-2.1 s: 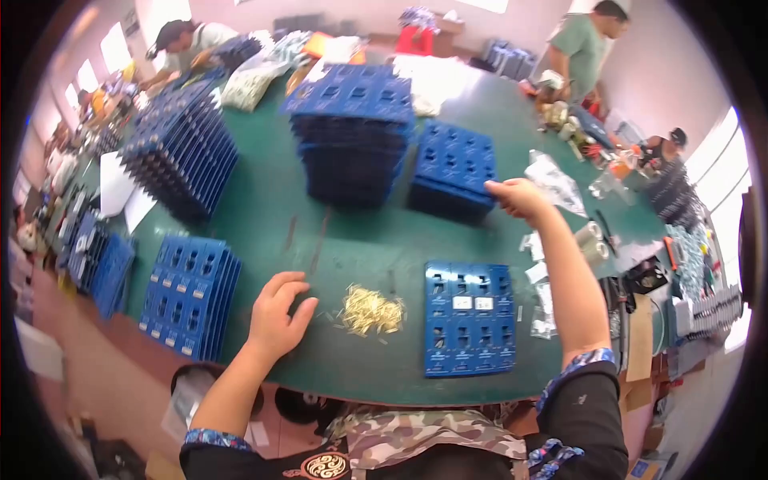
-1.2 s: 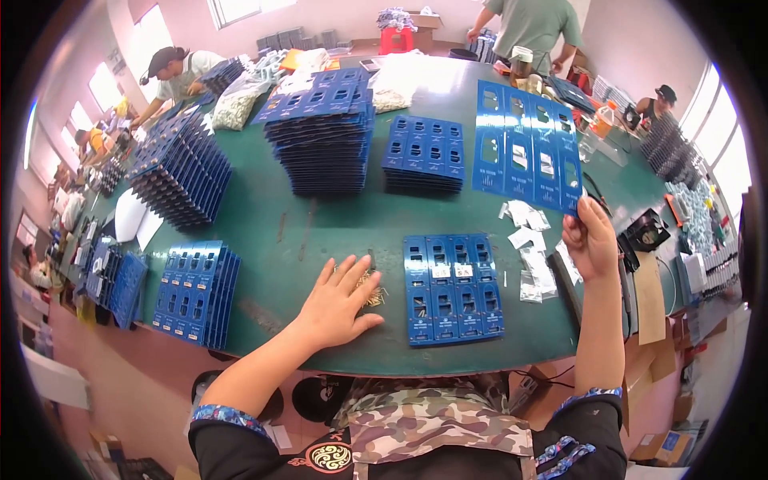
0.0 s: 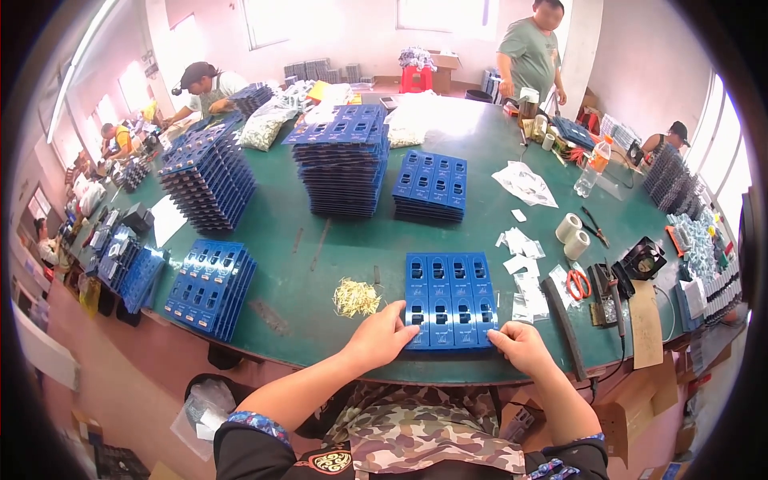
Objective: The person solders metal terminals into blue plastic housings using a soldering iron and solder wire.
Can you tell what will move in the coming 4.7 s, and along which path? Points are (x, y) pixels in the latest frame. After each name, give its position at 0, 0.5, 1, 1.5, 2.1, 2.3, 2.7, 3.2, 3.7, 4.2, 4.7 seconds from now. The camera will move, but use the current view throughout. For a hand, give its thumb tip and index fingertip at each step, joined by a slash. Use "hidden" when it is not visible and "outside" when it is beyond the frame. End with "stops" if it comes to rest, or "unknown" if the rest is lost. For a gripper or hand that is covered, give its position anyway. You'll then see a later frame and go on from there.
left hand: (414, 330)/(402, 303) (413, 335)/(403, 310) (452, 337)/(449, 293) (452, 352)/(451, 301) (406, 347)/(393, 311) (410, 357)/(403, 328) (404, 358)/(398, 331) (410, 414)/(411, 398) (335, 408)/(332, 407) (432, 431)/(437, 411) (471, 412)/(464, 408)
right hand: (490, 335)/(498, 346) (484, 342)/(499, 349) (464, 334)/(470, 303) (458, 344)/(463, 307) (493, 346)/(497, 332) (488, 349)/(492, 338) (486, 360)/(491, 347) (435, 391)/(436, 383) (505, 430)/(506, 426) (451, 423)/(455, 416) (496, 409)/(500, 406)

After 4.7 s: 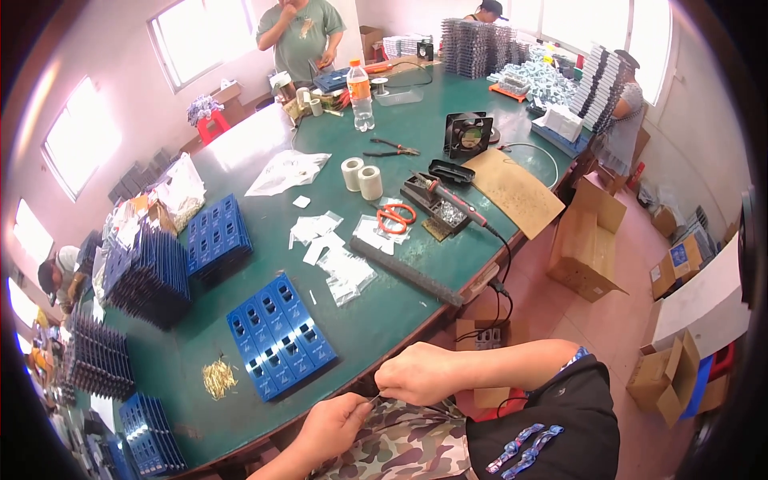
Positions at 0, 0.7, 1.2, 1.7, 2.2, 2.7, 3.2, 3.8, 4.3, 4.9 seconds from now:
gray and red soldering iron: (456, 202) (450, 200) (424, 285) (361, 285) (420, 321) (499, 264) (477, 263) (486, 242) (485, 240) (462, 255)
thin silver solder wire: (374, 397) (350, 356) hidden hidden hidden hidden hidden hidden hidden hidden
left hand: (369, 409)/(364, 408) (336, 377)/(340, 375) (468, 320)/(476, 322) (391, 303)/(401, 304) (449, 346)/(461, 349) (386, 364)/(395, 368) (367, 399)/(370, 396) (363, 400)/(367, 398) unknown
right hand: (387, 394)/(393, 387) (468, 226)/(477, 215) (470, 325)/(473, 306) (524, 379)/(533, 367) (443, 370)/(451, 311) (504, 281)/(507, 266) (479, 278)/(478, 261) (519, 246)/(510, 247) (494, 255)/(501, 243) (487, 281)/(473, 275)

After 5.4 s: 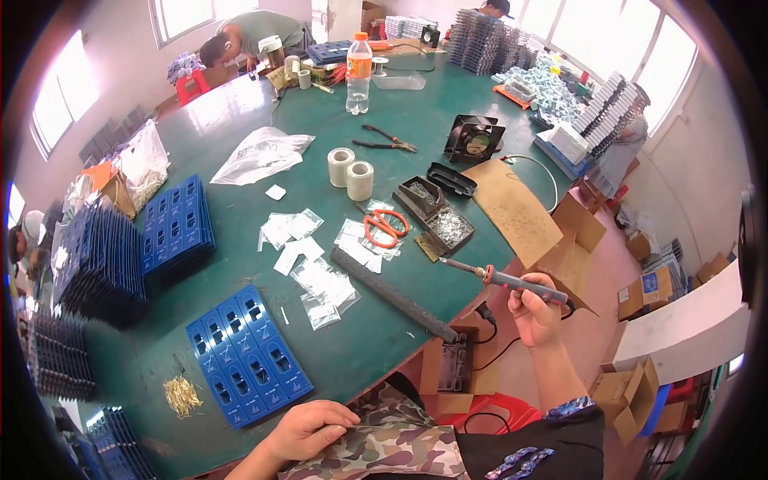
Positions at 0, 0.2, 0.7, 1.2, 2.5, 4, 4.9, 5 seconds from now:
gray and red soldering iron: (506, 280) (494, 267) (523, 296) (502, 284) (378, 354) (379, 357) (379, 349) (375, 345)
thin silver solder wire: hidden hidden hidden (347, 432) (289, 372) (291, 370) (288, 370) (284, 369)
right hand: (524, 295)/(528, 278) (508, 282)/(512, 266) (545, 311)/(549, 294) (532, 306)/(522, 277) (378, 362)/(372, 348) (378, 370)/(367, 356) (378, 363)/(372, 349) (376, 356)/(371, 342)

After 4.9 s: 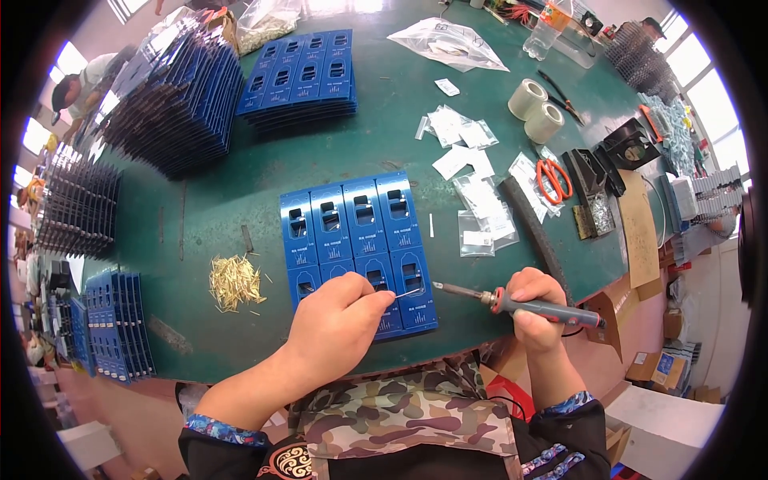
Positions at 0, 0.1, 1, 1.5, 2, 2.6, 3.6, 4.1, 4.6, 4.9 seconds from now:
gray and red soldering iron: (518, 305) (516, 299) (511, 298) (507, 301) (507, 303) (506, 303) (464, 318) (483, 303) stops
thin silver solder wire: (408, 293) (404, 290) (410, 274) (409, 277) (410, 278) (409, 278) (432, 338) (375, 281) stops
left hand: (379, 309)/(389, 298) (377, 304)/(387, 294) (384, 289)/(392, 278) (385, 290)/(394, 282) (386, 291)/(395, 283) (385, 290)/(394, 281) (417, 355)/(420, 341) (349, 299)/(358, 287) stops
right hand: (510, 319)/(511, 302) (512, 311)/(513, 295) (497, 306)/(501, 291) (495, 310)/(499, 295) (495, 311)/(498, 295) (493, 312)/(496, 297) (440, 335)/(450, 307) (472, 315)/(471, 293) stops

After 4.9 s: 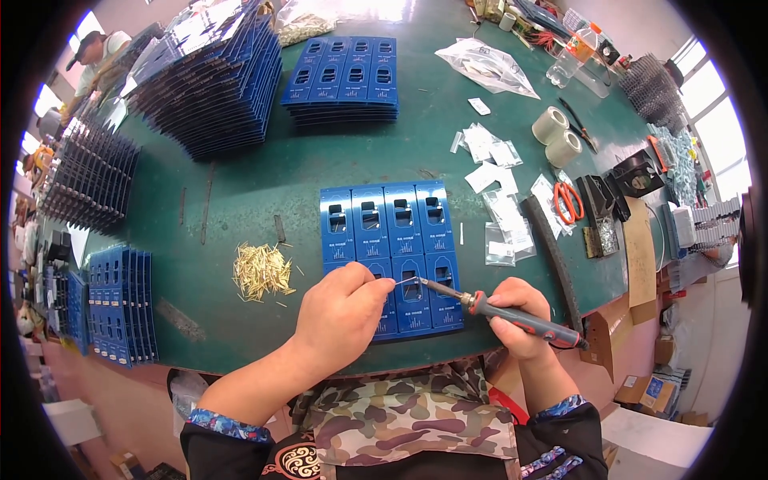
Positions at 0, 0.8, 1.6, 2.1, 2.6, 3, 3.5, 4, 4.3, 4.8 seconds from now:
gray and red soldering iron: (502, 312) (499, 315) (500, 316) (504, 326) (503, 327) (504, 326) (502, 327) (493, 319) (453, 329) (477, 314)
thin silver solder wire: (406, 281) (407, 285) (407, 284) (412, 297) (411, 297) (411, 298) (412, 299) (421, 333) (424, 342) (371, 285)
left hand: (380, 296)/(390, 286) (381, 299)/(391, 290) (380, 300)/(391, 289) (382, 312)/(397, 302) (382, 310)/(395, 301) unknown
right hand: (489, 323)/(491, 303) (487, 326)/(488, 308) (488, 328)/(491, 308) (494, 337)/(494, 317) (492, 337)/(492, 319) (494, 337)/(495, 317) (492, 339)/(491, 321) (476, 340)/(484, 307) (428, 339)/(435, 316) (469, 323)/(466, 302)

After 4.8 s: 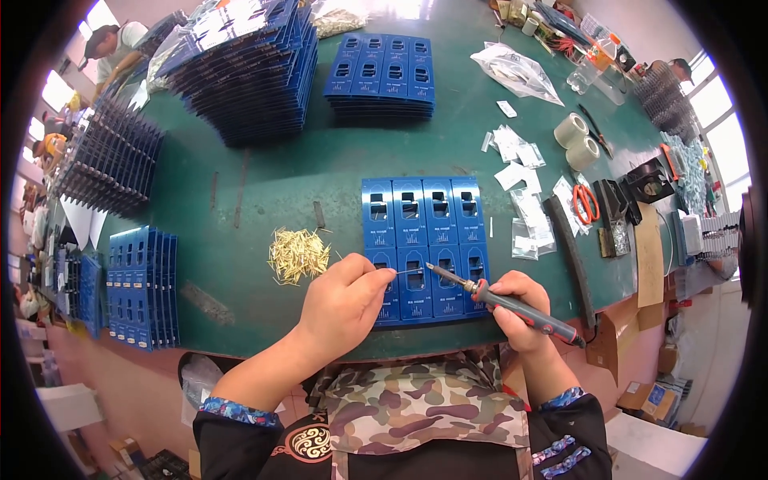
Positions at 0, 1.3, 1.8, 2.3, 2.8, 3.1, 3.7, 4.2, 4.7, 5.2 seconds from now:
thin silver solder wire: (408, 271) (409, 274) (408, 274) (407, 273) (408, 273) (410, 275) (411, 275) (413, 286) hidden hidden
left hand: (380, 284)/(389, 273) (380, 286)/(391, 276) (381, 286)/(391, 275) (380, 286)/(389, 275) (382, 287)/(391, 275) (383, 288)/(393, 277) (387, 291)/(395, 278) (386, 300)/(396, 289) unknown
right hand: (496, 311)/(494, 291) (493, 316)/(490, 296) (492, 317)/(489, 296) (491, 318)/(488, 298) (489, 319)/(488, 301) (494, 319)/(492, 297) (491, 318)/(491, 300) (497, 326)/(495, 307) stops

